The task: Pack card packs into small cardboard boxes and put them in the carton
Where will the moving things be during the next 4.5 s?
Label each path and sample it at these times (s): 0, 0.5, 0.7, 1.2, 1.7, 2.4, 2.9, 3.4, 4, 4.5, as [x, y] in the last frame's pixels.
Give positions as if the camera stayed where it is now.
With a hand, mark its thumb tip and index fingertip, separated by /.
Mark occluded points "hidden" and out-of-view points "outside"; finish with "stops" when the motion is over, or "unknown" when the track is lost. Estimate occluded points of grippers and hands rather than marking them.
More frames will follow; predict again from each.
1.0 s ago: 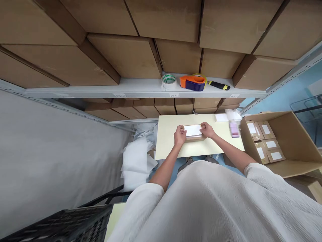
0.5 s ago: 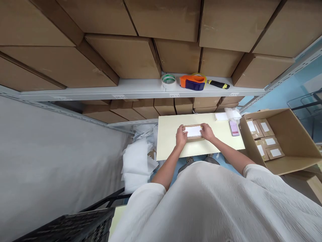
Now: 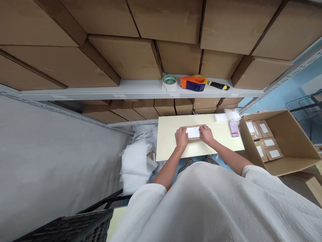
small cardboard box: [194, 133] [194, 133] [194, 133] [195, 133] [227, 129] [284, 142] [279, 144] [265, 143] [256, 141] [260, 141]
white adhesive label: [193, 132] [193, 132] [193, 132] [195, 133] [227, 128] [282, 142] [278, 144] [265, 143] [256, 141] [260, 141]
left hand: [186, 133]/[187, 129] [191, 141]/[190, 131] [191, 140]/[187, 130] [191, 141]/[187, 131] [219, 137]/[218, 125] [271, 141]/[274, 134] [265, 141]/[270, 138] [256, 140]/[259, 137] [247, 139]/[250, 136] [251, 141]/[252, 138]
right hand: [201, 132]/[199, 130] [194, 141]/[195, 130] [196, 140]/[199, 129] [201, 142]/[204, 128] [230, 139]/[236, 127] [278, 152]/[289, 145] [279, 153]/[287, 151] [264, 150]/[270, 151] [254, 150]/[259, 148] [257, 151]/[258, 148]

